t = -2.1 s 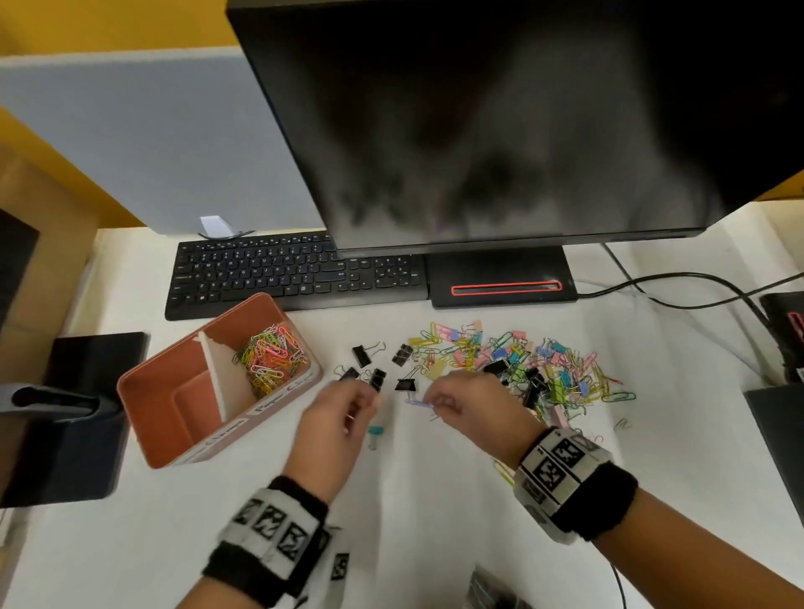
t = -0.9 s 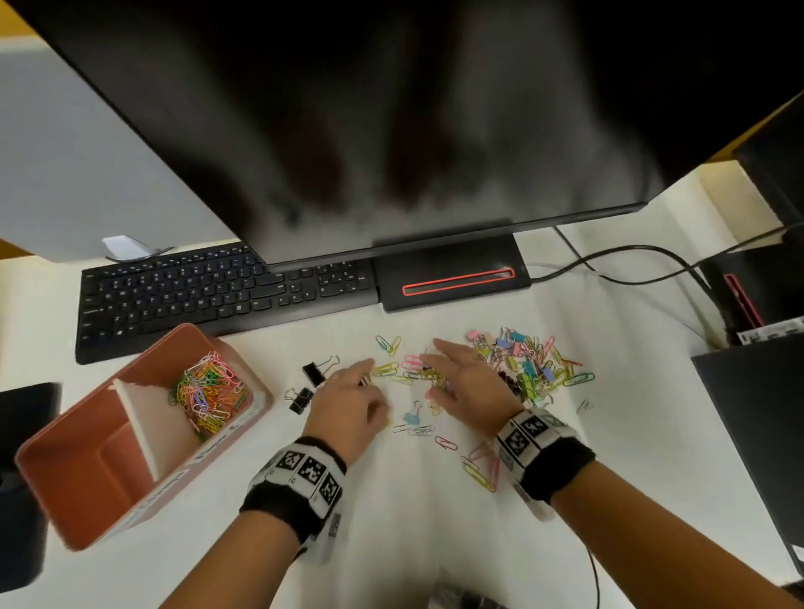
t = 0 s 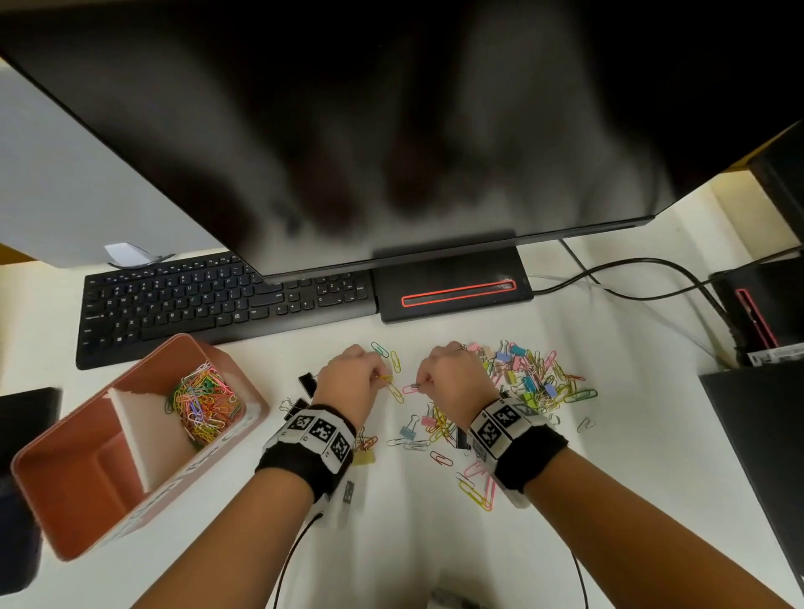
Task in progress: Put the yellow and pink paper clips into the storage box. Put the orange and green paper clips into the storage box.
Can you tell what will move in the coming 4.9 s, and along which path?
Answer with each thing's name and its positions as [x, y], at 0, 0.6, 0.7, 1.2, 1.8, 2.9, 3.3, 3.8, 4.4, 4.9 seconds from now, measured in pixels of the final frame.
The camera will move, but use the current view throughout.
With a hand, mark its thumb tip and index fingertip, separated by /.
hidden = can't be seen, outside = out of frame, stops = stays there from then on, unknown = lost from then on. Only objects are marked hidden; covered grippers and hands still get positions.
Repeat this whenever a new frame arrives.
yellow paper clip: [394, 392] [404, 392] hidden hidden hidden [329, 338] hidden hidden hidden hidden
small bunch of pink-purple and green paper clips: [410, 389] [419, 382] [412, 386] [410, 392] [391, 356] [392, 372] [161, 400] hidden hidden hidden
large yellow binder clip: [364, 456] [364, 456] [364, 456] [364, 456] [364, 456] [364, 456] [364, 456] [364, 456] [316, 487] hidden
left hand: [385, 378]/[385, 378] [395, 388]/[401, 386] [394, 389]/[402, 386] [381, 402]/[379, 396] [374, 397]/[384, 393] [335, 339]/[336, 336] [152, 410]/[162, 389] [337, 465]/[340, 455] [336, 476]/[323, 451] [361, 435]/[357, 433]
right hand: [416, 381]/[418, 382] [429, 371]/[428, 369] [421, 379]/[414, 381] [423, 388]/[413, 382] [394, 362]/[394, 348] [401, 374]/[395, 371] [168, 405]/[174, 388] [402, 470]/[400, 452] [418, 455]/[413, 432] [408, 418]/[409, 421]

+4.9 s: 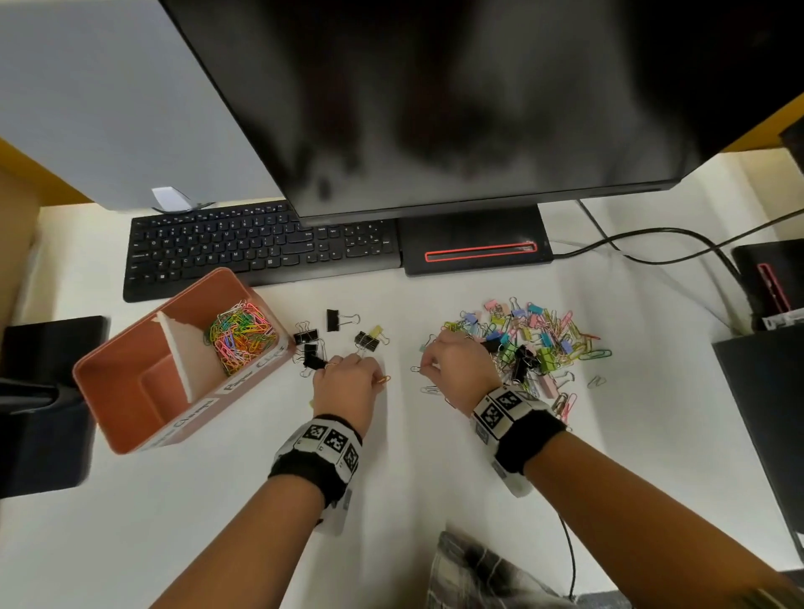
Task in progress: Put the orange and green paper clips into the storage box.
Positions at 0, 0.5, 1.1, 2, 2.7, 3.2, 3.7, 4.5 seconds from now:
orange-pink paper clip: [382, 379] [385, 379] [429, 385] [427, 388] hidden hidden hidden hidden
small bunch of yellow and pink paper clips: hidden [486, 437] [447, 398] [440, 387] [456, 365] [198, 327] hidden hidden
left hand: [381, 376]/[377, 374] [381, 382]/[381, 379] [426, 386]/[427, 386] [425, 396]/[425, 394] [416, 376]/[422, 371] [177, 325]/[180, 306] [419, 365]/[421, 355] [446, 356]/[443, 353]
right hand: [426, 363]/[426, 367] [486, 420]/[470, 398] [455, 403]/[444, 380] [446, 389]/[450, 388] [459, 359]/[463, 365] [196, 314]/[218, 295] [469, 377]/[463, 357] [493, 366]/[487, 350]

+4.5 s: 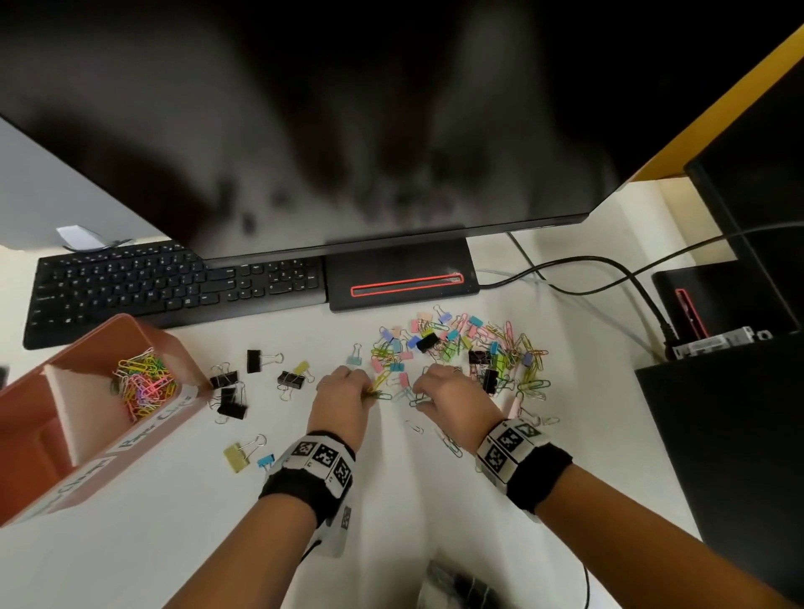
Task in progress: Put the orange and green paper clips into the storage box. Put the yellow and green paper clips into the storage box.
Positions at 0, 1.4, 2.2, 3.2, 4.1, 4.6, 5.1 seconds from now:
green paper clip: [379, 396] [363, 396] [356, 401] hidden hidden hidden hidden
left hand: [372, 394]/[370, 391] [344, 404]/[351, 397] [343, 400]/[347, 396] [140, 373]/[149, 354] [341, 371]/[350, 369] [368, 405]/[368, 384] [356, 403]/[353, 384]
right hand: [418, 403]/[414, 386] [388, 409]/[385, 385] [396, 400]/[389, 398] [194, 384]/[187, 373] [408, 359]/[401, 353] [398, 374]/[400, 354] [424, 349]/[424, 340]

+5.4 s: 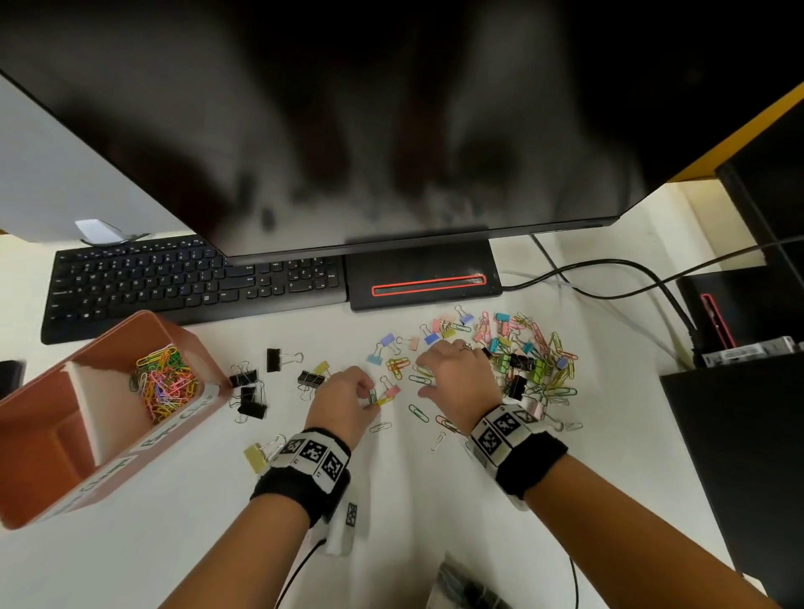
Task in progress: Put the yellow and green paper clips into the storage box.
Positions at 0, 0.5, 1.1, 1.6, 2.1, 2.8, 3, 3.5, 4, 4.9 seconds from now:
small bunch of yellow paper clips: [377, 401] [355, 382] [370, 389] [368, 399] [370, 406] [372, 415] [373, 414] [385, 422] [381, 416] [93, 380]
small bunch of green and yellow paper clips: [421, 378] [405, 382] [390, 374] [410, 418] [410, 426] [441, 425] [439, 423] [435, 444] [433, 433] [119, 378]
left hand: [375, 406]/[374, 390] [353, 387]/[351, 380] [358, 390]/[365, 386] [366, 402]/[365, 384] [353, 403]/[366, 394] [362, 417]/[366, 413] [363, 412]/[363, 412] [378, 425]/[379, 415] [365, 419]/[371, 406] [113, 388]/[112, 397]
right hand: [418, 384]/[418, 360] [416, 378]/[413, 376] [408, 366]/[400, 362] [417, 414]/[413, 411] [423, 420]/[407, 414] [457, 418]/[446, 414] [459, 415]/[444, 411] [444, 438]/[437, 437] [451, 427]/[438, 420] [141, 380]/[131, 376]

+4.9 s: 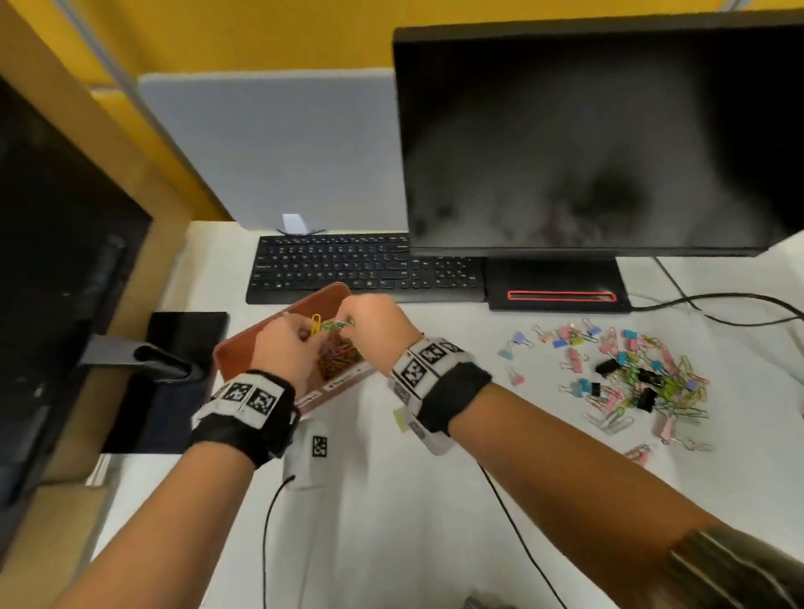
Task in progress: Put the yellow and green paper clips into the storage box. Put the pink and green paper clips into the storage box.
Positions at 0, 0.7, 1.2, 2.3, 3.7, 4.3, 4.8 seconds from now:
small bunch of pink and orange paper clips: hidden hidden hidden [553, 408] [584, 411] [598, 396] [600, 405]
small bunch of pink and green paper clips: hidden hidden [636, 441] [610, 420] [611, 416] [629, 454] [619, 433]
left hand: [327, 332]/[323, 340] [548, 430]/[540, 406] [573, 434]/[569, 436] [559, 412]/[555, 402] [573, 407]/[574, 409] [595, 399]/[596, 392] [588, 401]/[589, 404]
right hand: [351, 328]/[342, 325] [633, 486]/[633, 445] [632, 448]/[627, 410] [618, 425]/[604, 407] [624, 421]/[613, 413] [629, 457]/[614, 429] [623, 435]/[613, 429]

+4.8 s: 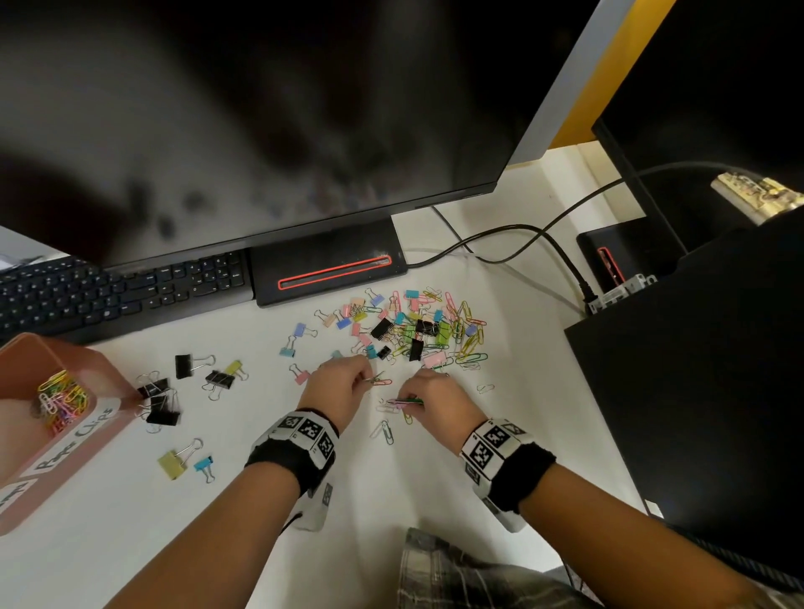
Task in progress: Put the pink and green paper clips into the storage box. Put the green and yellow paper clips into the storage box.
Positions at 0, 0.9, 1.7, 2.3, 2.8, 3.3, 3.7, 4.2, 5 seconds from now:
small bunch of pink and orange paper clips: [381, 380] [381, 394] outside hidden hidden hidden hidden hidden hidden
small bunch of pink and green paper clips: [403, 402] [396, 405] [52, 396] hidden hidden hidden hidden hidden hidden
dark green paper clip: [387, 432] [387, 432] hidden hidden [404, 438] [408, 442] hidden hidden hidden
left hand: [369, 380]/[369, 383] [366, 387]/[370, 389] [23, 409]/[20, 410] [199, 415]/[212, 397] [386, 393]/[387, 385] [380, 385]/[385, 390] [403, 371]/[404, 339] [380, 370]/[383, 344] [391, 359]/[396, 366]
right hand: [405, 404]/[399, 399] [406, 404]/[403, 399] [63, 397]/[67, 394] [295, 437]/[311, 410] [391, 425]/[397, 409] [413, 437]/[411, 439] [417, 443]/[411, 443] [458, 386]/[462, 388] [458, 382]/[458, 383]

